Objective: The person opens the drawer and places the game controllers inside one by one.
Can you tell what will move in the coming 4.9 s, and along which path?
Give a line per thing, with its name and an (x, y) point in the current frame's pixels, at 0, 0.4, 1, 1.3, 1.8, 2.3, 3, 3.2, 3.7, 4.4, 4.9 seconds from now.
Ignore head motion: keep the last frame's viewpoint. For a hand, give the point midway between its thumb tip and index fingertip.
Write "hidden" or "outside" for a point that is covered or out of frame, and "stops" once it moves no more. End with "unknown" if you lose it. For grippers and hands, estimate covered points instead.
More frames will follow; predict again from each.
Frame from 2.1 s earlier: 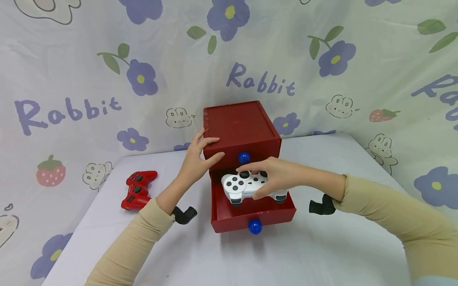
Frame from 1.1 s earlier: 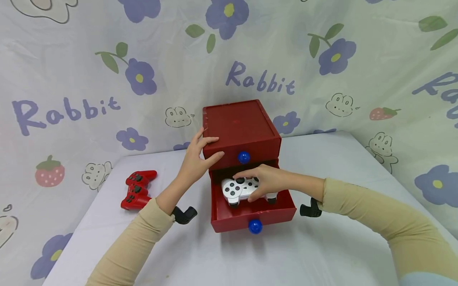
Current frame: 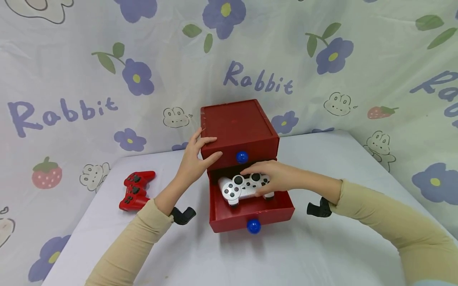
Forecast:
red drawer with blue knob: (251, 212) (251, 212) (251, 212) (251, 212) (249, 208) (247, 200) (245, 190) (245, 187) (244, 180) (242, 175) (242, 175)
right hand: (240, 185) (251, 193) (253, 238) (242, 239) (238, 229) (236, 216) (234, 204) (234, 200) (233, 189) (230, 181) (230, 181)

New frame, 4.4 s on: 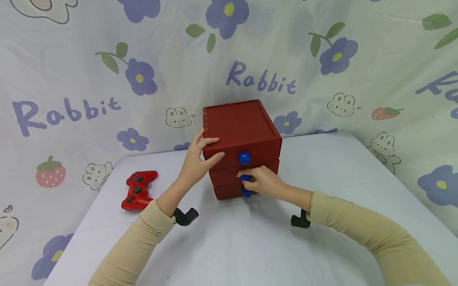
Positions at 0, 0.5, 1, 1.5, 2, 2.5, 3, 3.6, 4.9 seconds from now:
left hand: (213, 146) (213, 146) (213, 146) (212, 144) (205, 130) (205, 131) (206, 132) (205, 135) (248, 168)
right hand: (232, 182) (233, 182) (233, 167) (232, 161) (232, 161) (232, 161) (235, 163) (248, 128) (248, 131)

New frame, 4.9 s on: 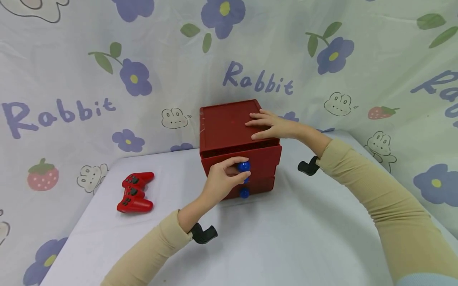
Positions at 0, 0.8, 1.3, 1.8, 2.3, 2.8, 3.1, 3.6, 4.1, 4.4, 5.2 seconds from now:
red drawer with blue knob: (243, 160) (246, 174) (247, 179) (248, 184) (250, 191) stops
left hand: (241, 167) (246, 189) (246, 200) (247, 211) (250, 226) (183, 207) (123, 167) (110, 160) (121, 182) (124, 190) (125, 189)

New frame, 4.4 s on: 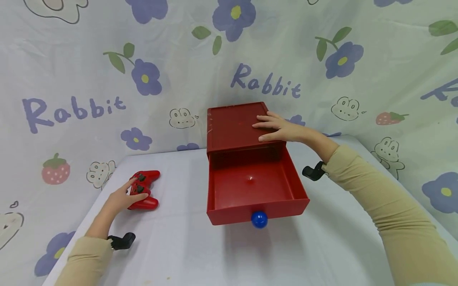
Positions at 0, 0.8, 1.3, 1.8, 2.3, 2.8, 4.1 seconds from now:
red game controller: (142, 189) (142, 188) (136, 179) (133, 167) (138, 158) (150, 150) (209, 136)
left hand: (132, 186) (133, 185) (127, 175) (123, 164) (125, 155) (134, 147) (198, 140)

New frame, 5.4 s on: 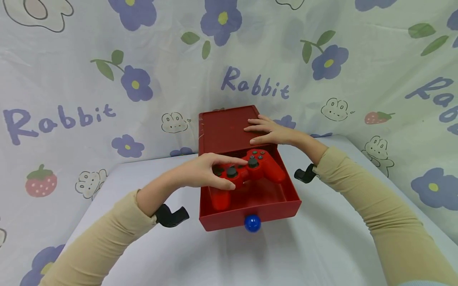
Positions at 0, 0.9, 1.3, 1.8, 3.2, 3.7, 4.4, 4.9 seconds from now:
left hand: (233, 175) (240, 179) (240, 178) (237, 173) (199, 137) (199, 137) (214, 179) (250, 230)

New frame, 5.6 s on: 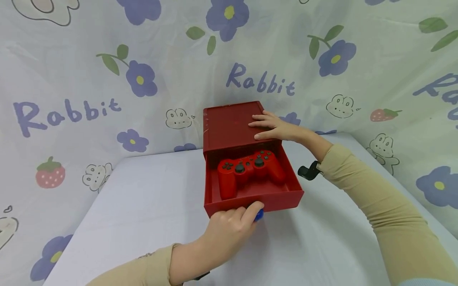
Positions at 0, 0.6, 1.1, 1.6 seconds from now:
red drawer with blue knob: (252, 187) (250, 177) (248, 172) (246, 164)
left hand: (253, 216) (250, 196) (247, 188) (245, 175)

